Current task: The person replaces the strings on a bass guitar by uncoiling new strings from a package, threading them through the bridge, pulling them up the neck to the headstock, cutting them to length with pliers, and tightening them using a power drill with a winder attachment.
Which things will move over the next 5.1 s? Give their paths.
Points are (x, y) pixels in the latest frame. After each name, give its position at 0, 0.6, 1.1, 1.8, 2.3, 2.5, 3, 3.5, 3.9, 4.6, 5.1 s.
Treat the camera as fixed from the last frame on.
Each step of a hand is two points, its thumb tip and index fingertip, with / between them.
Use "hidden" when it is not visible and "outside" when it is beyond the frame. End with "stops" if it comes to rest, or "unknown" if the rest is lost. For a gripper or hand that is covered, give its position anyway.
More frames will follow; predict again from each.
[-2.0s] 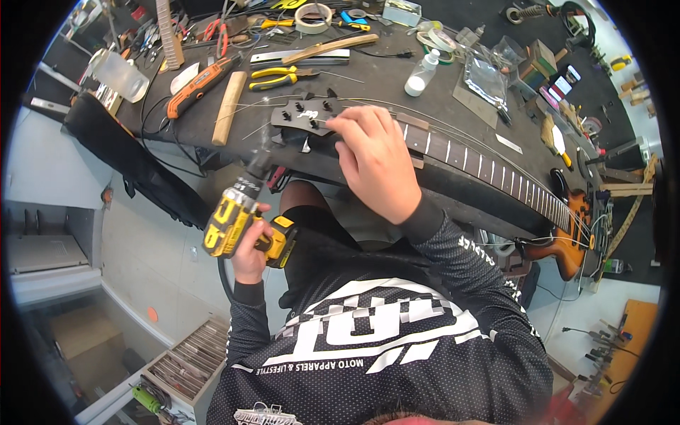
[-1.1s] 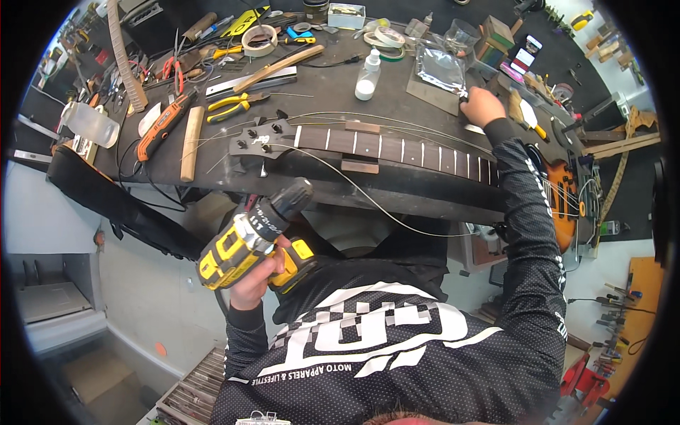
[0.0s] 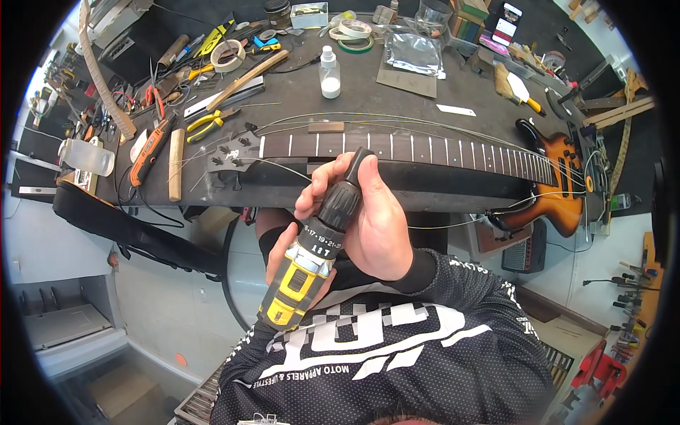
yellow and black cordless drill: (304, 271) (303, 280) (308, 279) (309, 286) (307, 284) (312, 286) (289, 275) (329, 278) (301, 285) (138, 196) (147, 150)
black string winder attachment: (357, 165) (341, 166) (338, 166) (347, 170) (352, 168) (358, 172) (378, 162) (379, 157) (363, 156) (126, 145) (138, 112)
metal bass string: (425, 227) (425, 227) (425, 227) (425, 227) (425, 227) (425, 227) (425, 227) (425, 227) (425, 227) (244, 158) (250, 162)
left hand: (332, 267)/(288, 225) (278, 238)/(308, 225) (272, 236)/(306, 224) (284, 246)/(308, 230) (309, 255)/(308, 233) (278, 240)/(321, 245) (332, 270)/(285, 220) (344, 259)/(329, 216) (293, 238)/(315, 224) (157, 201)/(124, 176) (150, 161)/(136, 130)
right hand: (380, 153)/(335, 172) (353, 168)/(310, 188) (355, 163)/(310, 185) (330, 198)/(289, 210) (336, 187)/(316, 214) (373, 144)/(333, 169) (399, 153)/(332, 161) (346, 180)/(355, 210) (327, 171)/(326, 206) (247, 157)/(250, 154) (253, 161)/(250, 155)

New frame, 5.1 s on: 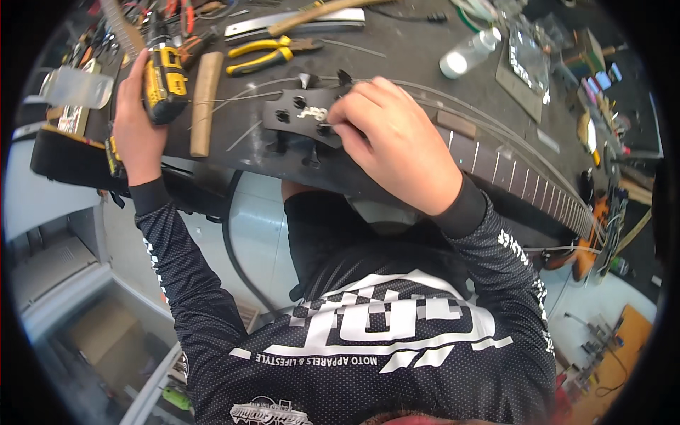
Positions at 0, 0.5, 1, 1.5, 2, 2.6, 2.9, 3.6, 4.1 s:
yellow and black cordless drill: (163, 80) (175, 70) (173, 66) (220, 29) (248, 9) (209, 21) stops
black string winder attachment: (155, 21) (176, 18) (170, 13) hidden hidden hidden hidden hidden hidden
yellow-handled cutting pliers: (274, 51) (274, 51) (274, 51) (274, 51) (274, 51) (254, 61) (255, 207) (374, 228) (380, 233)
metal bass string: (329, 124) (328, 125) (327, 125) (326, 126) (320, 121) (367, 140) (383, 175) (398, 215) (412, 215)
left hand: (164, 93)/(148, 47) (164, 81)/(161, 40) (160, 78)/(159, 37) (209, 41)/outside (218, 27)/outside (249, 82)/(243, 75) (248, 221)/(264, 174) (387, 247)/(382, 213) (388, 247)/(401, 212)
right hand: (346, 130)/(347, 123) (344, 129)/(342, 124) (332, 129)/(330, 122) (338, 131)/(338, 127) (334, 121)/(341, 115) (376, 134)/(368, 132) (394, 181)/(391, 173) (393, 217)/(420, 226) (408, 221)/(431, 221)

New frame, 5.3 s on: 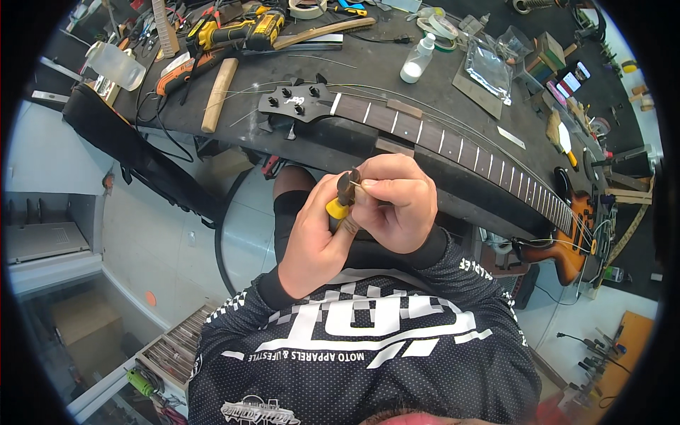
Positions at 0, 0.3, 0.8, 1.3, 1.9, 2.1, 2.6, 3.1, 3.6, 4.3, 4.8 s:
yellow and black cordless drill: (236, 34) (236, 34) (236, 34) (236, 34) (236, 34) (236, 34) (236, 34) (256, 24) (250, 30) (189, 56) (125, 100)
yellow-handled cutting pliers: (342, 200) (341, 199) (330, 199) (315, 184) (315, 10) (328, 3) (343, 29) (323, 60) stops
metal bass string: (357, 185) (357, 184) (342, 186) (351, 174) (369, 150) (371, 155) (362, 150) (300, 98) (301, 100) (400, 195) (300, 109)
left hand: (362, 215)/(357, 178) (359, 214)/(356, 179) (359, 206)/(359, 200) (336, 185)/(340, 173) (326, 12)/(332, 24) outside/(345, 26) (352, 44)/(329, 27) (255, 25)/(270, 5) (247, 31)/(271, 10) (211, 3)/outside (125, 75)/(133, 42)
right hand: (346, 188)/(369, 181) (346, 187)/(369, 180) (340, 194)/(355, 184) (347, 181)/(362, 171) (375, 153)/(378, 153) (376, 159)/(378, 159) (365, 155)/(367, 153) (307, 101)/(311, 95) (308, 103)/(311, 96) (323, 106)/(318, 102) (312, 104)/(309, 103)

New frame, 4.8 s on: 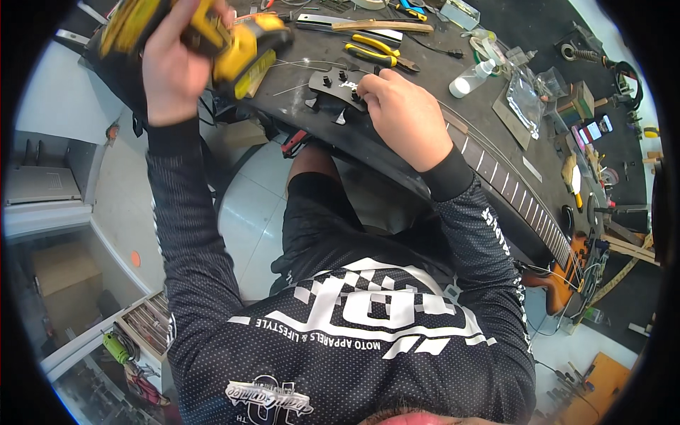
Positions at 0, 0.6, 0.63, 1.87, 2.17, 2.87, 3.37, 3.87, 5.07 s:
yellow and black cordless drill: (186, 30) (296, 214) (298, 214) (296, 196) (296, 196) (301, 195) stops
black string winder attachment: hidden (333, 133) (334, 133) (343, 118) stops
left hand: (190, 4)/outside (300, 213)/(286, 186) (302, 213)/(287, 186) (288, 187)/(296, 163) (293, 187)/(293, 162) (301, 191)/(291, 159) (304, 192)/(296, 162) stops
right hand: (374, 94)/(369, 92) (378, 108)/(376, 99) (378, 108)/(375, 99) (381, 111)/(374, 99) (380, 112)/(373, 100) (378, 114)/(371, 102) (380, 112)/(372, 102) (382, 110)/(374, 99) (379, 111)/(377, 104)

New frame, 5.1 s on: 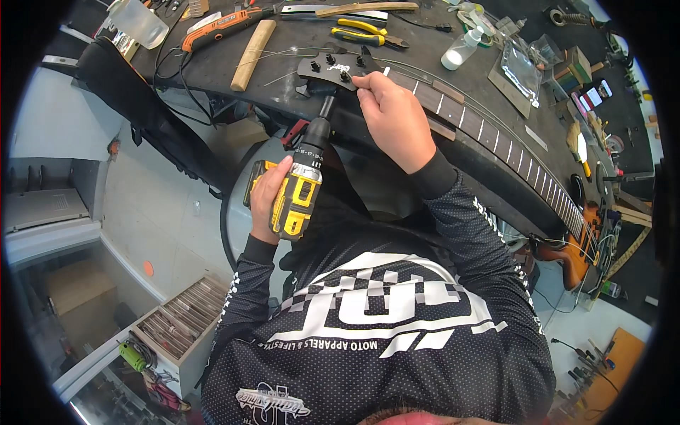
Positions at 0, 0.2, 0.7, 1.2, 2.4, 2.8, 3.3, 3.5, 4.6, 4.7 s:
metal bass string: (353, 81) (354, 81) (355, 83) (356, 83) (486, 203) (475, 187) (471, 178) (471, 177) (474, 159) (476, 159)
right hand: (363, 93)/(360, 87) (364, 94)/(362, 88) (365, 93)/(362, 88) (366, 95)/(361, 89) (365, 99)/(361, 91) (366, 102)/(362, 93) (366, 101)/(362, 92) (366, 101)/(365, 92) (381, 107)/(389, 102) (386, 105)/(393, 100)

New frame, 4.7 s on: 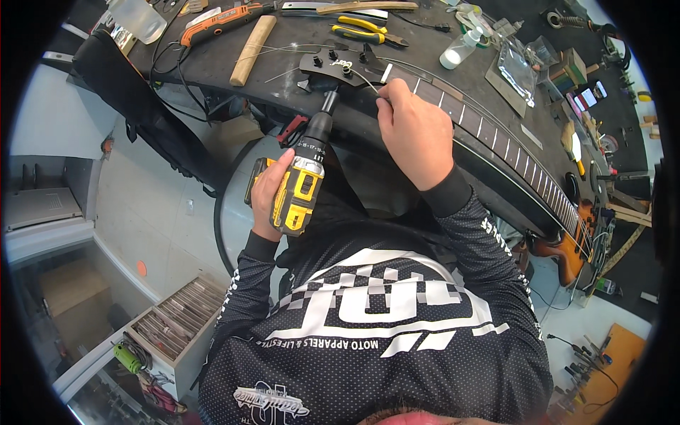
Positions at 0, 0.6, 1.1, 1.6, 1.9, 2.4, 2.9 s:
metal bass string: (475, 157) (490, 149) (381, 79) (376, 78) (376, 78) (374, 78) (396, 88)
right hand: (384, 102)/(391, 97) (403, 88)/(400, 83) (415, 95)/(402, 86) (414, 96)/(395, 82) (412, 95)/(395, 82) (410, 95)/(395, 82) (417, 98)/(404, 81)

